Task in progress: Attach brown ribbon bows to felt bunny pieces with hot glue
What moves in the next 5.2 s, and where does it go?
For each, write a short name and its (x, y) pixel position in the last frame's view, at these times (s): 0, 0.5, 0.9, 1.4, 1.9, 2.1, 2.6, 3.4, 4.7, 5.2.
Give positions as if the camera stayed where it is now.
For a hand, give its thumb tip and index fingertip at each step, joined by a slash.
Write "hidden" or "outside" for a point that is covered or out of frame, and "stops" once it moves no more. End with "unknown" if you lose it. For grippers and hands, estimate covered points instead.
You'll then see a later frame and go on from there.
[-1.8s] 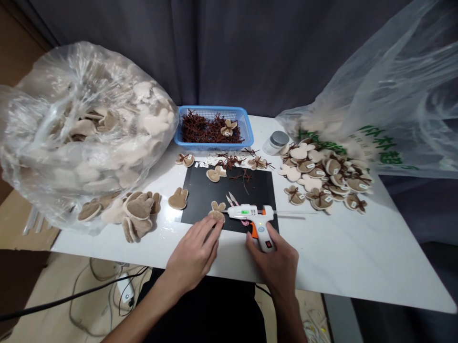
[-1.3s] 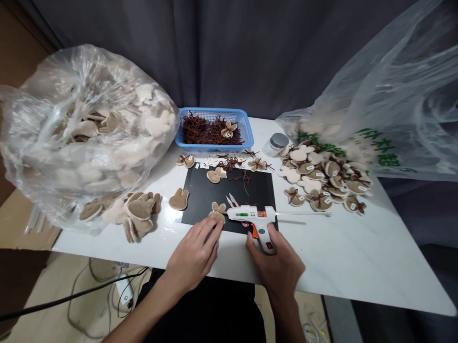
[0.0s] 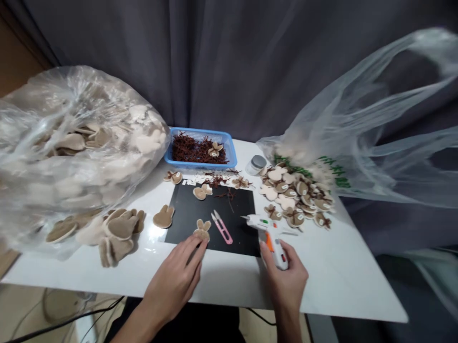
white hot glue gun: (268, 232) (265, 235) (246, 240) (245, 243) (247, 243) (247, 244) (248, 244) (244, 252) (268, 236) (268, 236)
right hand: (262, 239)/(271, 240) (258, 245)/(271, 244) (238, 254)/(252, 248) (240, 257)/(253, 251) (242, 258)/(253, 249) (242, 258)/(253, 251) (243, 258)/(253, 251) (250, 258)/(253, 265) (219, 185)/(215, 183) (218, 184)/(214, 186)

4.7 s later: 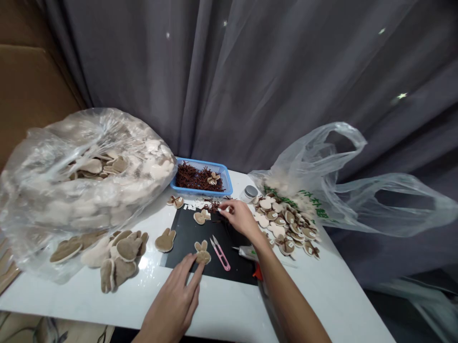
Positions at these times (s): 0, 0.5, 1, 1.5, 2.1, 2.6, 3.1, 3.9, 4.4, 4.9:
tan felt bunny piece: (203, 253) (202, 255) (203, 255) (206, 255) (213, 254) stops
brown ribbon bow: hidden hidden (216, 209) (224, 241) (213, 259) (213, 263) (214, 264) (212, 267) (212, 266) (211, 271)
left hand: (195, 286)/(207, 261) (193, 287)/(207, 262) (195, 287)/(208, 262) (194, 264)/(202, 262) (212, 256)/(211, 268) (209, 261)/(209, 269) (212, 263)/(211, 273) (214, 267)/(210, 269) (214, 267)/(211, 268) (215, 265)/(208, 272)
right hand: (221, 211)/(217, 210) (219, 211)/(217, 212) (223, 211)/(218, 214) (221, 239)/(224, 239) (217, 261)/(215, 259) (217, 264)/(216, 260) (220, 264)/(219, 263) (212, 269)/(213, 266) (212, 268)/(212, 267) (208, 273)/(212, 272)

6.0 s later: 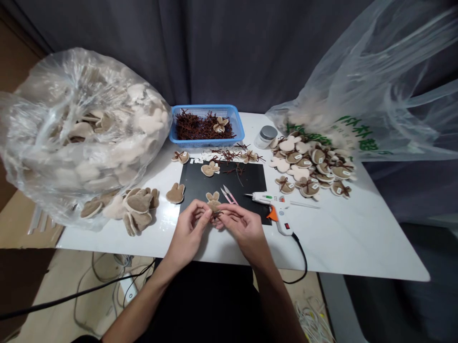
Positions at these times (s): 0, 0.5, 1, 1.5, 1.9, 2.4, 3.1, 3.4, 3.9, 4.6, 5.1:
tan felt bunny piece: (213, 202) (213, 202) (213, 202) (213, 202) (213, 202) (213, 202) (209, 208) (209, 208) (208, 207) (206, 208) (209, 206)
brown ribbon bow: (215, 213) (212, 212) (212, 218) (214, 215) (212, 199) (212, 199) stops
left hand: (215, 209)/(211, 216) (216, 209)/(212, 214) (216, 214)/(212, 221) (216, 212)/(212, 217) (210, 198)/(210, 204) (209, 198)/(210, 203) (210, 206)/(210, 202) (212, 211)/(211, 205) stops
right hand: (218, 214)/(215, 211) (211, 216)/(211, 215) (208, 222)/(211, 221) (212, 218)/(211, 217) (214, 197)/(214, 202) (214, 197)/(214, 201) (214, 197)/(212, 200) (212, 198)/(211, 204) (213, 199)/(211, 203) (210, 199)/(210, 204) (225, 212)/(223, 215)

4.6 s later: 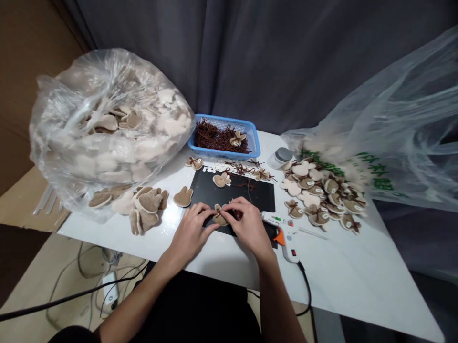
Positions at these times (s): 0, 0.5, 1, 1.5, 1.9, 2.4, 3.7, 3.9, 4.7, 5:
small white label: hidden hidden hidden hidden (235, 233) (233, 234) (223, 220) (223, 220) (224, 217) hidden
right hand: (222, 208)/(220, 212) (235, 224)/(232, 226) (227, 236)/(223, 242) (235, 233)/(235, 234) (239, 233)/(243, 227) (235, 232)/(232, 233) (223, 218)/(226, 218) (233, 223)/(228, 219) (214, 243)/(223, 220) (214, 244)/(225, 219)

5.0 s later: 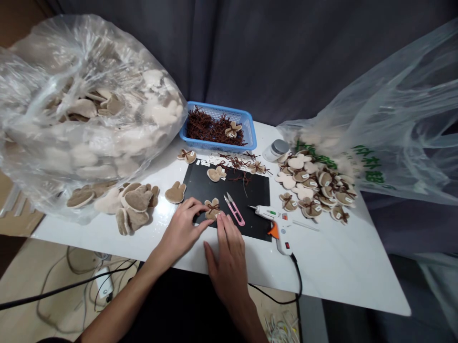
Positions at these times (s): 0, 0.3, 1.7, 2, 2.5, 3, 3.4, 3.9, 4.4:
right hand: (207, 242)/(218, 217) (207, 242)/(217, 217) (210, 236)/(213, 215) (211, 235)/(217, 213) (211, 237)/(220, 215) (208, 237)/(218, 214) (212, 234)/(214, 213) (215, 222)/(211, 206) (215, 211)/(209, 210)

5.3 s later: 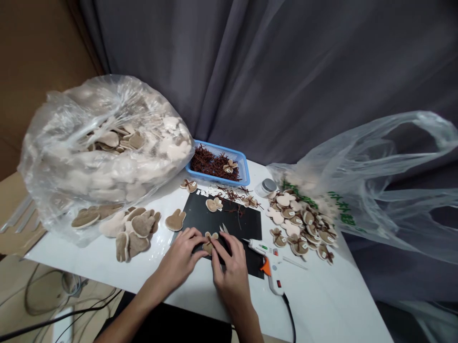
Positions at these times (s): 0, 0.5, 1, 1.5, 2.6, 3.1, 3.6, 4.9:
tan felt bunny piece: (210, 243) (211, 245) (211, 245) (211, 249) (212, 244) (294, 223) (308, 232) hidden
brown ribbon bow: (210, 240) (211, 242) (211, 242) (210, 246) (212, 240) (294, 221) hidden hidden
tan felt bunny piece: (175, 220) (175, 220) (175, 220) (175, 220) (175, 220) (175, 220) (175, 220) (215, 245)
left hand: (206, 248)/(210, 244) (207, 250)/(211, 245) (208, 251)/(212, 245) (209, 253)/(212, 248) (212, 249)/(210, 243) (216, 229)/(208, 221) (202, 231)/(197, 227) (201, 255)/(223, 242)
right hand: (217, 250)/(209, 236) (218, 242)/(212, 238) (218, 241)/(214, 241) (214, 243)/(212, 244) (225, 251)/(219, 243) (296, 228)/(288, 223) (317, 221)/(315, 223) (223, 254)/(218, 248)

